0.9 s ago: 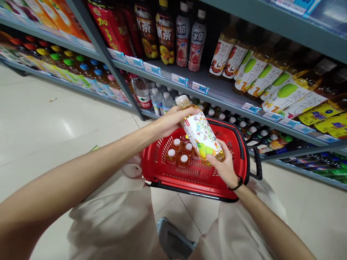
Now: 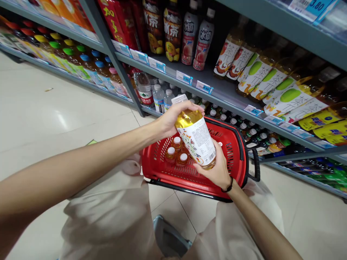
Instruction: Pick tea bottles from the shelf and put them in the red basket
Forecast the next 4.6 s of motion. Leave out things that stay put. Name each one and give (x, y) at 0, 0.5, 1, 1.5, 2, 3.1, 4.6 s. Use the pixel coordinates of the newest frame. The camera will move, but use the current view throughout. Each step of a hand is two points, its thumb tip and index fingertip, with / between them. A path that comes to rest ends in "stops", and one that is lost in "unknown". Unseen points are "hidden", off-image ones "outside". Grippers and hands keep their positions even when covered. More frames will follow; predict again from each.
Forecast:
yellow tea bottle with white fruit label: (196, 134) (195, 136) (195, 136) (199, 132) (199, 140) (202, 155) (194, 161)
left hand: (198, 107)/(202, 111) (196, 107)/(203, 113) (201, 107)/(206, 112) (200, 105)/(202, 109) (204, 109)/(208, 113) (214, 148)/(201, 146) (197, 164)/(193, 160)
right hand: (197, 162)/(210, 139) (215, 151)/(192, 151) (209, 155)/(200, 147) (206, 152)/(210, 141) (214, 146)/(193, 158) (198, 166)/(200, 154) (207, 170)/(208, 165)

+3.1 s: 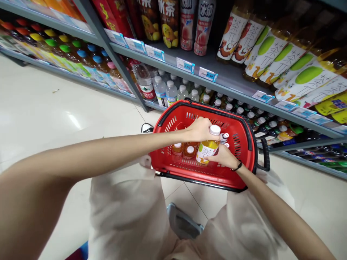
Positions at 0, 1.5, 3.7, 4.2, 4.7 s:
yellow tea bottle with white fruit label: (208, 147) (201, 154) stops
yellow tea bottle with white fruit label: (265, 53) (265, 53) (263, 55) (265, 59) (269, 62)
left hand: (221, 140)/(207, 138) (203, 156)/(200, 152) (154, 121)/(150, 125) (156, 123)/(151, 125) (164, 114)/(159, 116)
right hand: (205, 158)/(206, 146) (214, 162)/(215, 157) (273, 34)/(288, 31) (273, 40)/(293, 31) (270, 55)/(278, 57)

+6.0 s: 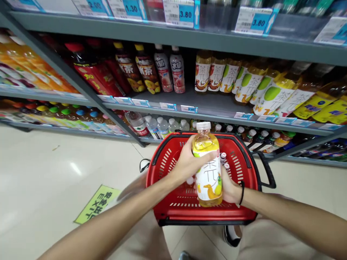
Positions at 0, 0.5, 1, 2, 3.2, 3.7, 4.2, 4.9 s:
yellow tea bottle with white fruit label: (208, 166) (208, 170) (209, 176) stops
left hand: (219, 155)/(208, 140) (221, 166)/(207, 146) (224, 170)/(209, 149) (220, 167)/(208, 150) (220, 168)/(206, 150) (220, 166)/(206, 150) (220, 165)/(207, 150) (220, 168)/(207, 150)
right hand: (211, 155)/(194, 166) (207, 159)/(194, 167) (209, 163)/(194, 175) (208, 166)/(193, 173) (207, 165)/(193, 177) (210, 170)/(193, 176) (208, 168)/(193, 177) (207, 167)/(193, 177)

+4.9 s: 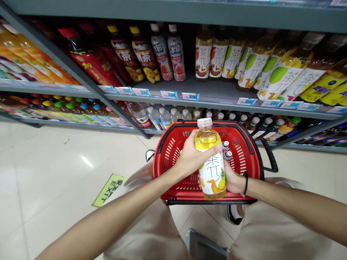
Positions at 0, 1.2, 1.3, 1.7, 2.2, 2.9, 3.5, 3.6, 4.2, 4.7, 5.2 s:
right hand: (210, 152)/(196, 162) (210, 158)/(196, 166) (210, 157)/(196, 165) (212, 157)/(197, 163) (210, 159)/(196, 168) (210, 160)/(196, 167) (211, 160)/(195, 167) stops

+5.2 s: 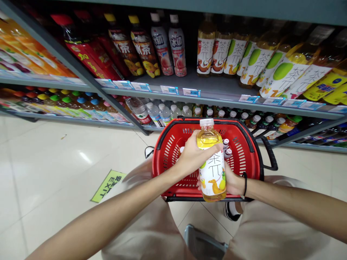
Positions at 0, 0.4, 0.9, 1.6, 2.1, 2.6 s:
yellow tea bottle with white fruit label: (211, 162) (209, 157) (202, 132) (203, 131) stops
left hand: (223, 147)/(211, 136) (218, 137)/(209, 131) (189, 103)/(197, 107) (187, 105)/(193, 109) (178, 102)/(192, 107) (180, 99)/(191, 100)
right hand: (211, 156)/(196, 167) (212, 149)/(197, 159) (220, 146)/(208, 142) (214, 158)/(224, 130) (217, 150)/(227, 132) (219, 153)/(220, 130)

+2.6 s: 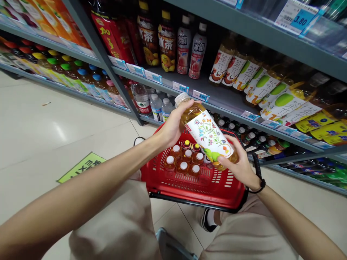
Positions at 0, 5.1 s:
left hand: (195, 99)/(203, 104) (192, 201)/(201, 187)

